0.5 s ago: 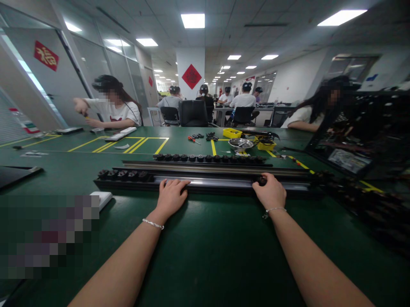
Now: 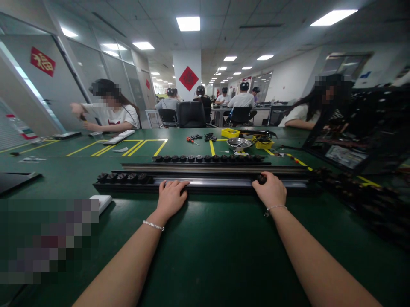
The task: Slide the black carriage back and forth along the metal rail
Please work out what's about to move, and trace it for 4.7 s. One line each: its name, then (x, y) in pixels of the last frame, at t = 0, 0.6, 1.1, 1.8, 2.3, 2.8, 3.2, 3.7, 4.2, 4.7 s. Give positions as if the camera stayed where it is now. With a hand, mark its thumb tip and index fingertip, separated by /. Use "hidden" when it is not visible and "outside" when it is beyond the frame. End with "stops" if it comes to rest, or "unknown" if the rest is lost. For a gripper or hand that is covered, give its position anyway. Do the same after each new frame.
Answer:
black wheeled carriage: (262, 179) (262, 178) (263, 179) (264, 179) (267, 178) (267, 179) (269, 178) (271, 178) stops
right hand: (257, 181)/(261, 174) (258, 181)/(261, 174) (259, 181)/(261, 174) (259, 180)/(264, 175) (262, 181)/(265, 174) (263, 181)/(265, 175) (262, 180)/(269, 175) (265, 181)/(270, 175) stops

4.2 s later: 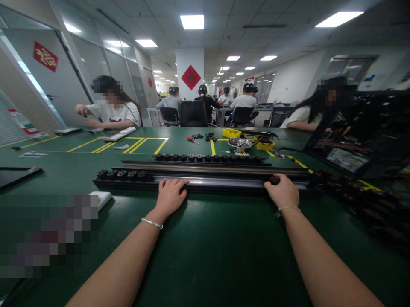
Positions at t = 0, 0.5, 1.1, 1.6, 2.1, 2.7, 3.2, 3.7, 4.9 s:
black wheeled carriage: (274, 180) (274, 181) (277, 181) (279, 181) (282, 181) (285, 181) (287, 181) (290, 181) (296, 182)
right hand: (267, 182)/(273, 176) (268, 182)/(272, 177) (270, 183)/(275, 176) (273, 182)/(277, 175) (274, 183)/(279, 176) (277, 182)/(282, 176) (280, 183)/(284, 176) (282, 183)/(287, 176) (288, 183)/(293, 178)

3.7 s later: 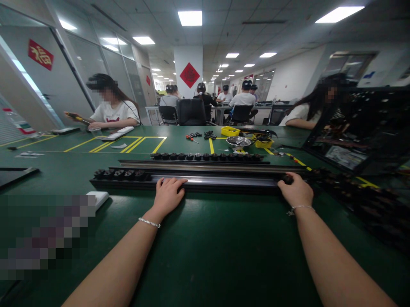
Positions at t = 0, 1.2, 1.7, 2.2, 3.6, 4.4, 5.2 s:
black wheeled carriage: (288, 179) (295, 179) (297, 180) (301, 182) (307, 180) (310, 181) (318, 183)
right hand: (281, 180)/(285, 174) (286, 181)/(291, 176) (288, 181)/(294, 177) (290, 181)/(297, 178) (294, 181)/(304, 178) (298, 181)/(308, 178) (306, 182)/(316, 180)

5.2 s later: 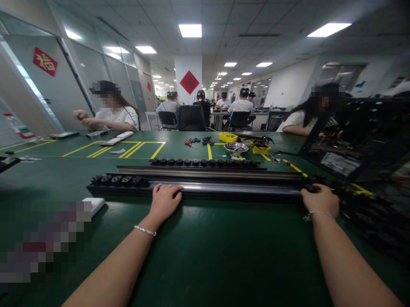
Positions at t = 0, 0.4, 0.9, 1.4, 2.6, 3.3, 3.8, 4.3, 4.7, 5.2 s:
black wheeled carriage: (313, 189) (315, 189) (317, 189) (318, 190) (345, 191) hidden hidden hidden hidden hidden
black wheeled carriage: (143, 182) (143, 182) (143, 182) (143, 182) (143, 182) (143, 182) (139, 184) (136, 185) (137, 183) (139, 183)
left hand: (179, 193)/(183, 190) (180, 193)/(183, 190) (179, 193)/(182, 190) (179, 193)/(182, 190) (179, 193)/(181, 190) (179, 193)/(182, 190) (155, 184)/(147, 173) (152, 184)/(144, 177) (152, 185)/(144, 176) (152, 184)/(138, 174)
right hand: (302, 188)/(311, 186) (302, 188)/(314, 187) (305, 189)/(315, 188) (307, 189)/(317, 188) (332, 188)/(348, 189) unknown

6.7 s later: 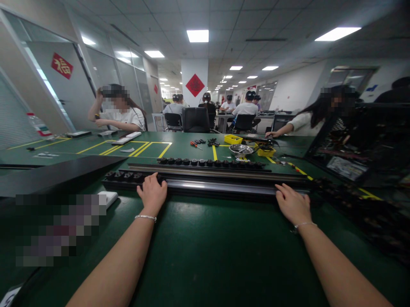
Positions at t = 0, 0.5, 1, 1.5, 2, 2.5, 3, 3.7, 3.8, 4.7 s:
black wheeled carriage: (156, 179) (159, 179) (161, 179) (163, 179) (164, 179) (164, 179) (165, 180) (167, 180) stops
left hand: (162, 181)/(156, 174) (164, 181)/(159, 174) (164, 181)/(161, 174) (164, 181)/(162, 174) (165, 182)/(163, 174) (165, 181)/(164, 174) (165, 181)/(165, 174) (168, 182)/(168, 174) (168, 182)/(168, 174) (170, 182)/(171, 175)

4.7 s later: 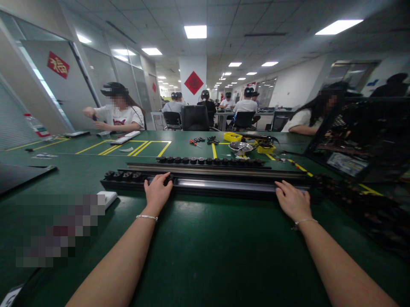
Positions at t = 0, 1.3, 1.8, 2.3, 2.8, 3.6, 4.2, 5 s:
black wheeled carriage: (169, 179) (171, 179) (172, 179) (173, 180) (175, 179) (177, 179) stops
left hand: (170, 181)/(170, 173) (172, 181)/(172, 173) (172, 181)/(171, 174) (174, 182)/(174, 175) (173, 181)/(174, 175) (174, 182)/(177, 176) stops

